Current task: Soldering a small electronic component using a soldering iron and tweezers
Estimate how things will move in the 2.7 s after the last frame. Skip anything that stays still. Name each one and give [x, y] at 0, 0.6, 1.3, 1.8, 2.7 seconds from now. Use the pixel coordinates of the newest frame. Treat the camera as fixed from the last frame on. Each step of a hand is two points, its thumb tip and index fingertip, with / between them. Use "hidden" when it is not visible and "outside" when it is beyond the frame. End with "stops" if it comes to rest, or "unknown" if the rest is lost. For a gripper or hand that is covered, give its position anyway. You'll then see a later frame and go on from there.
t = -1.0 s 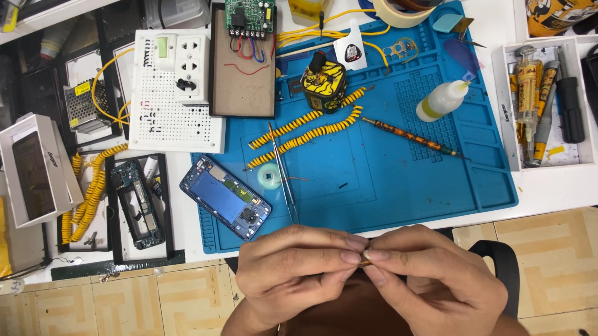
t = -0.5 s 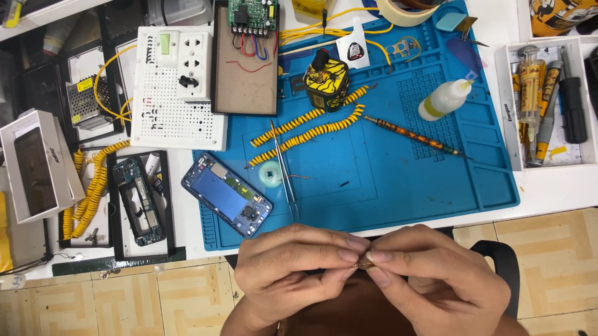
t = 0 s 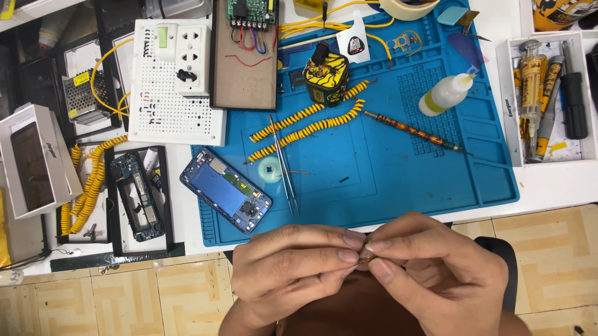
tiny electronic component: [364, 258] [364, 252] [358, 236] [359, 236] [356, 240]
left hand: [357, 262]/[350, 254] [356, 258]/[355, 250] [350, 243]/[348, 244] [352, 243]/[348, 245] [351, 252]/[351, 244]
right hand: [375, 268]/[381, 248] [372, 263]/[379, 244] [368, 248]/[373, 231] stops

